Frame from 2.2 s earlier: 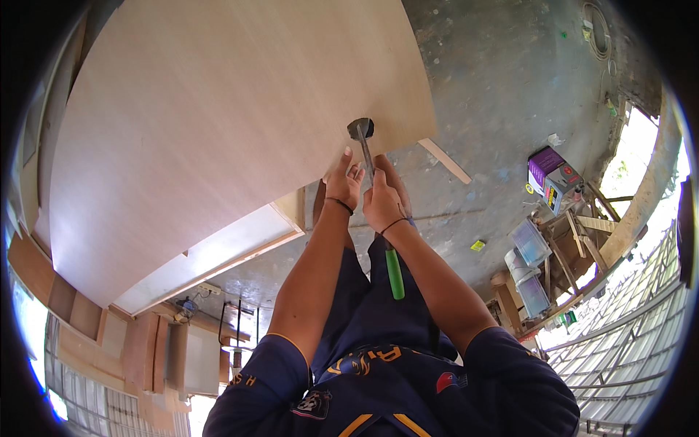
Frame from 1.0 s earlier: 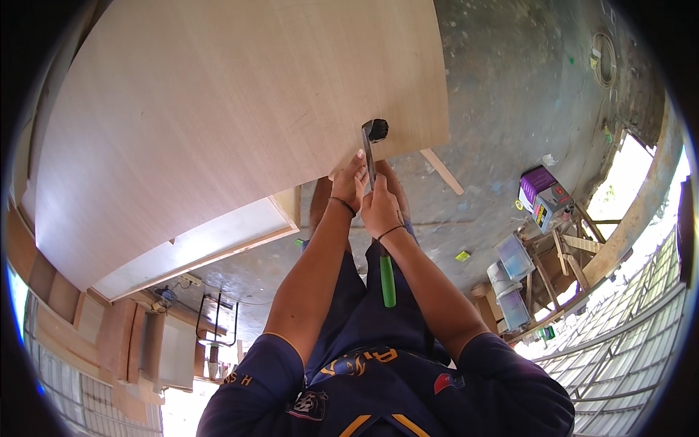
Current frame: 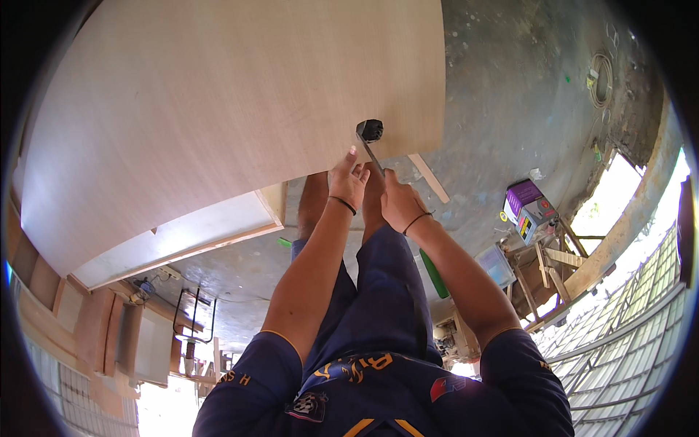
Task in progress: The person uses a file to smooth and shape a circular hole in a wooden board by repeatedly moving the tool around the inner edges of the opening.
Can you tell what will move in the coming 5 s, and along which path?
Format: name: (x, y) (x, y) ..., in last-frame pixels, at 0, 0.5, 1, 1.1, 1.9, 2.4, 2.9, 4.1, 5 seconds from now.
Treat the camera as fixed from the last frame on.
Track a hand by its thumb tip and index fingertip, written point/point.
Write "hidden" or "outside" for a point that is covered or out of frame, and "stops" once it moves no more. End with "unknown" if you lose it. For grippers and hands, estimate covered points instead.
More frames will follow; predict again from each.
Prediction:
metal file with green handle: (401, 212) (412, 199) (414, 205) (412, 202) (427, 170) (437, 163) (442, 197) (419, 205) (410, 190)
left hand: (353, 150)/(349, 148) (367, 147)/(351, 147) (347, 144)/(350, 144) (344, 145)/(351, 145) (347, 145)/(352, 142) (354, 144)/(358, 142) (353, 142)/(365, 138) (356, 142)/(368, 142) (348, 145)/(368, 144)
right hand: (385, 192)/(388, 171) (390, 180)/(394, 168) (390, 184)/(395, 178) (388, 180)/(393, 173) (402, 159)/(400, 150) (413, 160)/(411, 151) (419, 174)/(425, 173) (397, 177)/(400, 181) (383, 161)/(382, 166)

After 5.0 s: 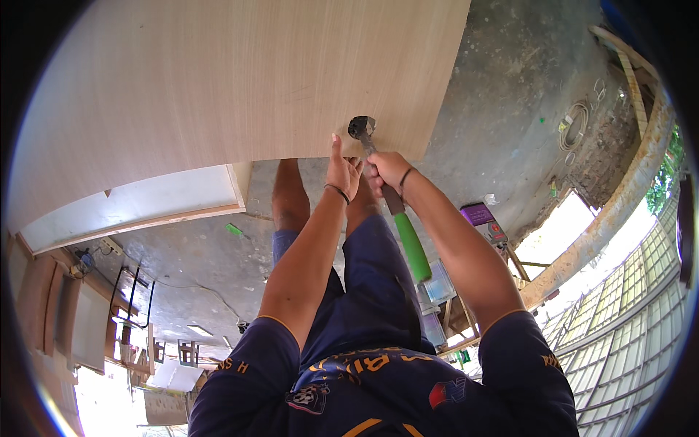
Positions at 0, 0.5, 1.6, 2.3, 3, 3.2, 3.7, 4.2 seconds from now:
metal file with green handle: (388, 191) (438, 211) (443, 237) (444, 237) (454, 214) (448, 208) (409, 218) (400, 210)
left hand: (333, 136)/(347, 140) (358, 165)/(350, 154) (350, 136)/(347, 122) (356, 135)/(346, 122) (319, 174)/(319, 171) (288, 196)/(287, 192) (230, 219)/(241, 197) (269, 193)/(274, 185)
right hand: (367, 158)/(364, 163) (424, 182)/(414, 187) (436, 216)/(432, 212) (436, 219)/(433, 213) (442, 208)/(443, 186) (435, 205)/(435, 184) (393, 219)/(390, 194) (384, 216)/(380, 190)

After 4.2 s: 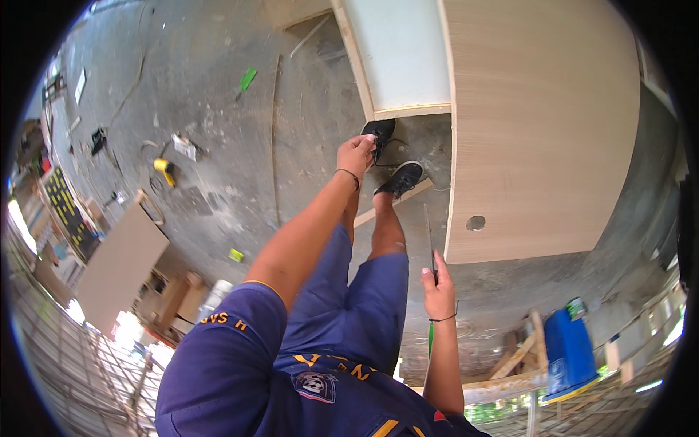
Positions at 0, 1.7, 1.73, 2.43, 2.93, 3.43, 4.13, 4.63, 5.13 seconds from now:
metal file with green handle: (435, 280) (500, 283) (501, 280) (514, 249) (527, 263) (514, 245) (516, 258) (525, 281) (513, 277)
left hand: (369, 134)/(371, 135) (435, 203)/(425, 199) (437, 204)/(425, 201) (465, 231)/(437, 203) stops
right hand: (425, 271)/(434, 254) (486, 263)/(484, 249) (486, 260)/(484, 247) (506, 249)/(494, 229) (517, 261)/(503, 242) (501, 243)/(492, 227) (505, 246)/(509, 245) (518, 261)/(523, 256) (504, 263)/(510, 261)

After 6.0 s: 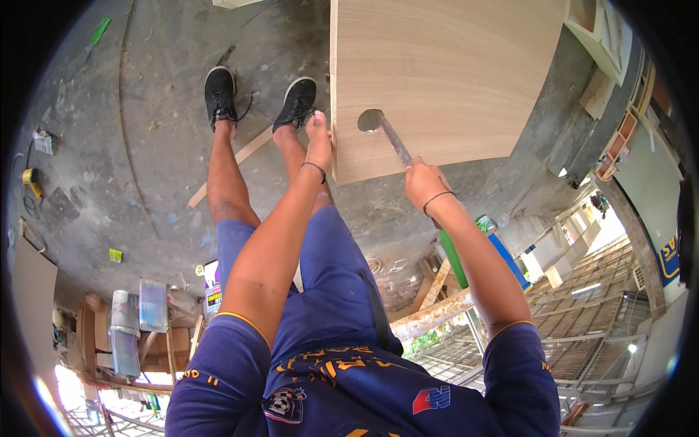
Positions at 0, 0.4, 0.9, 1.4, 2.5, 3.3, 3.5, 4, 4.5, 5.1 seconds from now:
metal file with green handle: (422, 191) (397, 186) (454, 154) (457, 135) (419, 132) (456, 146) (436, 153) (437, 178) (411, 177) (397, 187)
left hand: (318, 113)/(320, 118) (316, 113)/(319, 117) (319, 115)/(325, 121) (321, 114)/(320, 112) (321, 120)/(326, 123) (340, 104)/(336, 114) (339, 101)/(334, 113) (340, 103)/(335, 115) (335, 103)/(335, 114) (334, 99)/(327, 103)
right hand: (408, 168)/(413, 170) (381, 154)/(379, 164) (439, 156)/(414, 137) (439, 137)/(414, 125) (398, 130)/(388, 117) (437, 145)/(437, 140) (417, 143)/(418, 142) (423, 165)/(425, 165) (396, 159)/(398, 162) (380, 154)/(376, 164)

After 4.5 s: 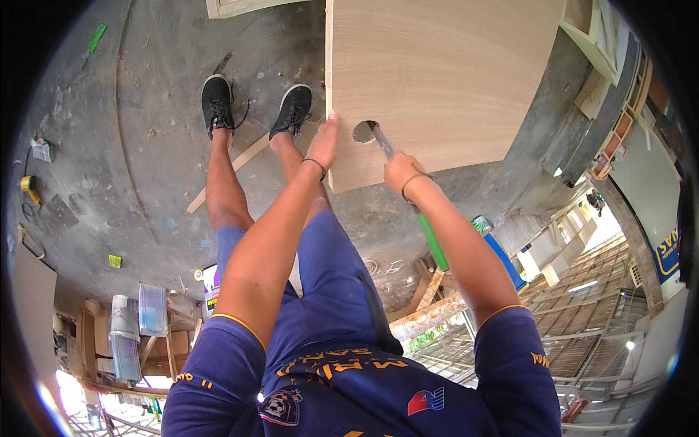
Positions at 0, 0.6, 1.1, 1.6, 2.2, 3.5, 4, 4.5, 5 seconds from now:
metal file with green handle: (405, 185) (392, 195) (389, 206) (379, 195) (346, 181) (319, 155) (344, 106) (343, 127) (357, 108)
left hand: (331, 113)/(331, 122) (330, 110)/(323, 113) (310, 117)/(309, 128) (302, 111)/(319, 119) (294, 105)/(300, 120) (436, 65)/(449, 30) (421, 91)/(447, 85) (391, 157)/(407, 167) (392, 160)/(405, 161)
right hand: (391, 167)/(393, 170) (375, 163)/(371, 173) (378, 174)/(370, 182) (372, 159)/(365, 162) (351, 144)/(349, 142) (340, 137)/(343, 129) (355, 105)/(362, 111) (352, 119)/(359, 120) (359, 111)/(368, 115)

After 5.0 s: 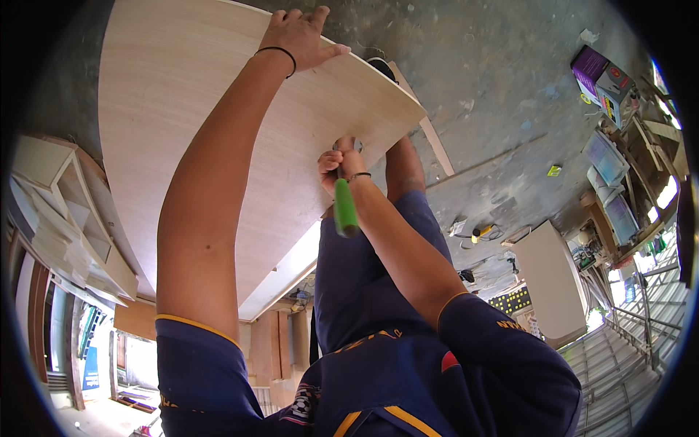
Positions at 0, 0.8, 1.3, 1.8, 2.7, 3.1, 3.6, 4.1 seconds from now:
metal file with green handle: (341, 175) (348, 182) (356, 158) (412, 251) (480, 162) (426, 130) (394, 166) (405, 180)
left hand: (339, 50)/(318, 9) (341, 38)/(314, 13) (337, 37)/(314, 10) (298, 76)/(278, 60) (403, 181)/(387, 174) (371, 165)/(358, 162) (370, 160)/(355, 152) (371, 168)/(361, 157)
right hand: (338, 145)/(335, 154) (344, 148)/(344, 151) (353, 136)/(360, 141) (393, 218)/(389, 230) (458, 157)/(430, 130) (404, 133)/(372, 119) (366, 161)/(364, 155) (375, 161)/(367, 161)

